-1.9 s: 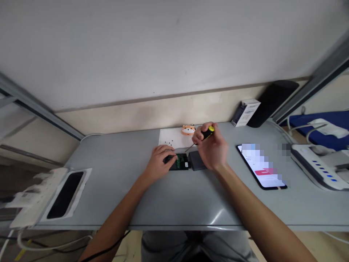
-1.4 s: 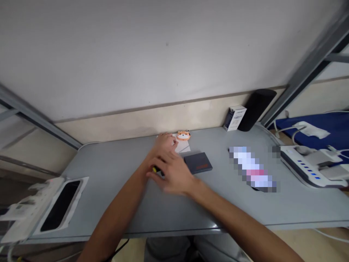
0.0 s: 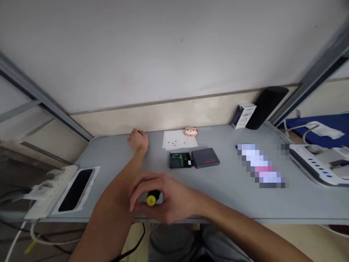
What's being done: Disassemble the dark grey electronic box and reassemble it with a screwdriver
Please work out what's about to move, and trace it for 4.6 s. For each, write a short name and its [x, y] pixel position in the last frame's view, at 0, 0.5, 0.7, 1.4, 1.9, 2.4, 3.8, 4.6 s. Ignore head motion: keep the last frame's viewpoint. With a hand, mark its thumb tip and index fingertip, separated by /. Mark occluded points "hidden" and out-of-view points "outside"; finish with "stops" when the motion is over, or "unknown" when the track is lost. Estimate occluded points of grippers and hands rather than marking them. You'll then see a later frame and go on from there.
black and yellow screwdriver: [154, 196] [151, 192] [153, 177] [196, 161] [208, 158] [214, 169] [194, 147] [224, 140]
green circuit board: [183, 159] [183, 159] [183, 159] [183, 159] [190, 154] [191, 176] stops
left hand: [139, 132]/[141, 132] [141, 131]/[143, 131] [142, 132]/[144, 132] [161, 143]/[163, 139] [172, 169]/[171, 150] [169, 169]/[169, 149] [171, 164]/[174, 160] [184, 138]/[183, 140]
right hand: [132, 212]/[127, 216] [148, 196]/[120, 179] [154, 183]/[130, 167] [186, 163]/[181, 151] [196, 164]/[190, 153] [201, 167]/[199, 169] [197, 135]/[196, 146] [237, 126]/[228, 137]

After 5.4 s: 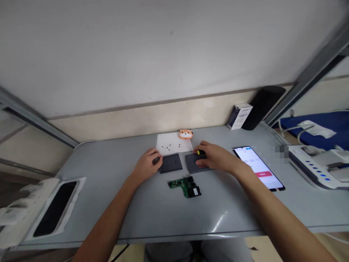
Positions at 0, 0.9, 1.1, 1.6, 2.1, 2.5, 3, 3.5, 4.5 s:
black and yellow screwdriver: [201, 154] [199, 152] [199, 151] [205, 141] [199, 152] [195, 148] [199, 146] [200, 151] [203, 188]
left hand: [161, 156]/[162, 162] [193, 196]/[193, 182] [190, 191]/[192, 178] [154, 154]/[160, 149] [152, 158]/[161, 151] [152, 158]/[160, 151] [154, 156]/[160, 149] [160, 158]/[162, 158] [155, 159]/[159, 158]
right hand: [198, 161]/[194, 157] [194, 158]/[190, 152] [193, 157]/[190, 152] [197, 141]/[194, 142] [190, 154]/[189, 149] [185, 146]/[183, 143] [190, 147]/[186, 143] [192, 155]/[189, 151] [194, 192]/[189, 180]

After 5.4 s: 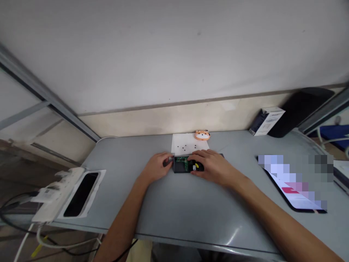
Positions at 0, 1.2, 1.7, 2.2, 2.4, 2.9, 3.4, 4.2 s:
black and yellow screwdriver: [198, 166] [225, 144] [215, 143] [219, 142] [221, 143] [219, 144] stops
left hand: [171, 162]/[175, 158] [195, 171]/[198, 153] [192, 172]/[195, 155] [192, 172]/[196, 157] [192, 171]/[195, 157] [185, 154]/[185, 152] [187, 155]/[186, 156] [188, 154]/[187, 156]
right hand: [192, 169]/[187, 161] [226, 133]/[218, 143] [210, 136]/[206, 142] [226, 132]/[216, 141] [226, 133]/[218, 141] [223, 133]/[215, 143] [222, 133]/[214, 144] [219, 134]/[212, 145]

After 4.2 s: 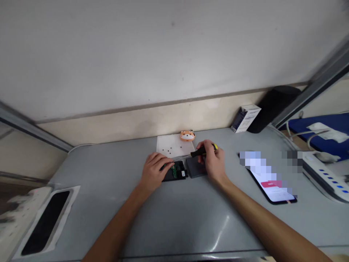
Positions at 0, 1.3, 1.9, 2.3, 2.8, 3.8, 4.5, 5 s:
black and yellow screwdriver: [202, 151] [206, 158] [203, 155] [200, 156] [200, 156] [194, 151] [188, 156] [189, 154]
left hand: [173, 162]/[172, 163] [176, 166]/[175, 168] [182, 173]/[180, 163] [183, 179]/[183, 160] [181, 178]/[183, 162] [180, 179]/[180, 168] [181, 179]/[181, 171] [181, 178]/[181, 172]
right hand: [203, 139]/[197, 150] [196, 151]/[195, 162] [191, 155]/[198, 152] [188, 157]/[193, 153] [188, 155]/[193, 153] [187, 147]/[186, 148] [193, 145]/[189, 152] [194, 142]/[189, 149]

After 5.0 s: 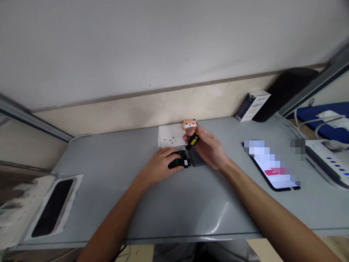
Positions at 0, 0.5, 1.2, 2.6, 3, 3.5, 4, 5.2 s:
black and yellow screwdriver: [193, 141] [192, 145] [201, 135] [203, 139] [195, 138] [209, 127] [206, 126] [194, 139]
left hand: [182, 166]/[182, 161] [182, 167]/[183, 162] [182, 166]/[182, 160] [181, 166]/[182, 160] [182, 165]/[181, 160] [182, 165]/[181, 161] [168, 150]/[172, 149] [165, 151]/[170, 148]
right hand: [199, 128]/[192, 136] [197, 132]/[192, 139] [206, 120]/[196, 131] [200, 129]/[197, 135] [194, 129]/[190, 138] [204, 121]/[205, 125] [203, 121]/[203, 125] [191, 134]/[191, 136]

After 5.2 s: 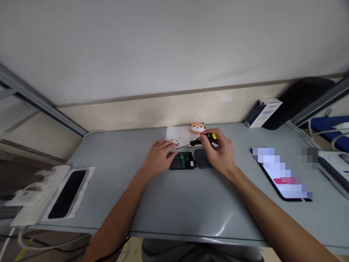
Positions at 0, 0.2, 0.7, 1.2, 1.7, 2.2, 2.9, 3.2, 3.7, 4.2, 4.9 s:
black and yellow screwdriver: [202, 140] [198, 142] [198, 142] [197, 143] [190, 140] [181, 135] [186, 135] [180, 136] [179, 135] [183, 134] [187, 135]
left hand: [173, 150]/[177, 148] [164, 148]/[171, 145] [164, 147]/[171, 144] [168, 152]/[174, 154] stops
right hand: [200, 134]/[199, 137] [194, 138]/[195, 140] [193, 138]/[193, 140] [193, 138]/[193, 140] [182, 136]/[188, 140] [182, 122]/[177, 130] [178, 126]/[185, 130] [183, 121]/[176, 126] [181, 124]/[179, 128] [186, 120]/[178, 125] [181, 124]/[185, 129]

